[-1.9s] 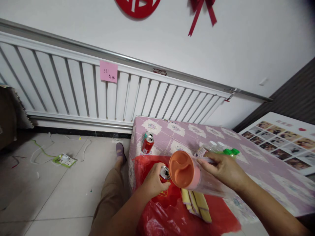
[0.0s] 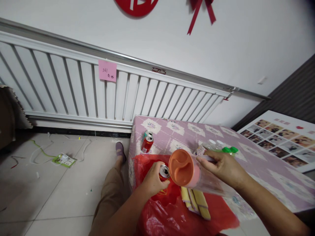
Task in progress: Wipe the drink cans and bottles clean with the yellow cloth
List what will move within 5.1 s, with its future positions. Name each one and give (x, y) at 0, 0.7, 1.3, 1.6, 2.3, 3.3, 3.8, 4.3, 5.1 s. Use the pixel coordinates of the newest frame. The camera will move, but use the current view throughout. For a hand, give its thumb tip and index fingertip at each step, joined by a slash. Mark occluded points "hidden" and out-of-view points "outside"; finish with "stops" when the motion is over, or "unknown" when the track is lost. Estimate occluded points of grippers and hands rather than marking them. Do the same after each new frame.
clear pitcher with orange lid: (199, 173) (199, 174) (199, 174) (199, 174) (198, 174) (198, 159) (183, 144) (183, 146) (183, 148)
yellow striped cloth: (195, 202) (195, 202) (195, 202) (195, 202) (195, 202) (195, 202) (195, 202) (195, 202) (195, 190)
right hand: (197, 157)/(208, 165) (197, 157)/(209, 165) (197, 157)/(209, 165) (197, 157)/(208, 165) (196, 157)/(209, 165) (219, 145)/(218, 159) (202, 142)/(197, 150) unknown

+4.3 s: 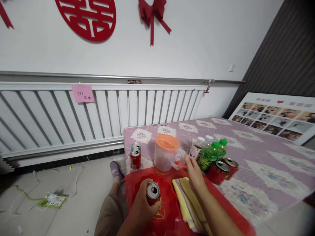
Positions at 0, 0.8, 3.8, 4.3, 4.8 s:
yellow striped cloth: (190, 204) (189, 201) hidden hidden (168, 195)
left hand: (156, 203)/(153, 181) (155, 202)/(151, 181) (156, 203)/(157, 182) (148, 206)/(151, 180) (149, 202)/(146, 179)

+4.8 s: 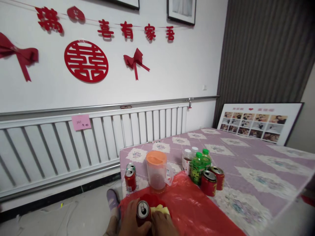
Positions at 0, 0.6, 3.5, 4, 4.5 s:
yellow striped cloth: (160, 213) (156, 210) hidden (157, 212) (156, 222)
left hand: (143, 224)/(140, 199) (143, 222)/(140, 199) (141, 226)/(148, 204) unknown
right hand: (157, 223)/(149, 217) (158, 217)/(151, 202) unknown

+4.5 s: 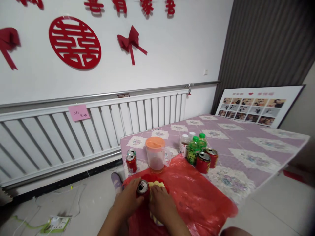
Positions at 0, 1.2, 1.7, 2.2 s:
right hand: (154, 200)/(150, 189) (155, 191)/(149, 178) (156, 200)/(151, 189) (156, 194)/(150, 180)

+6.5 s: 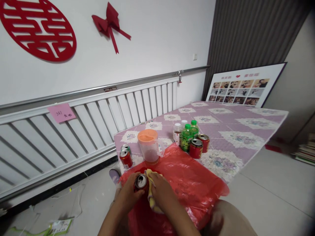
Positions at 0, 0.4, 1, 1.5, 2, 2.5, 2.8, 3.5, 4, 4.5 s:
right hand: (153, 183)/(146, 175) (153, 184)/(147, 173) (153, 183)/(146, 172) (150, 179)/(143, 179) (150, 183)/(146, 173) (153, 185)/(146, 177) (152, 189)/(147, 184) (152, 189)/(147, 183) (151, 191)/(147, 183) (151, 186)/(145, 174)

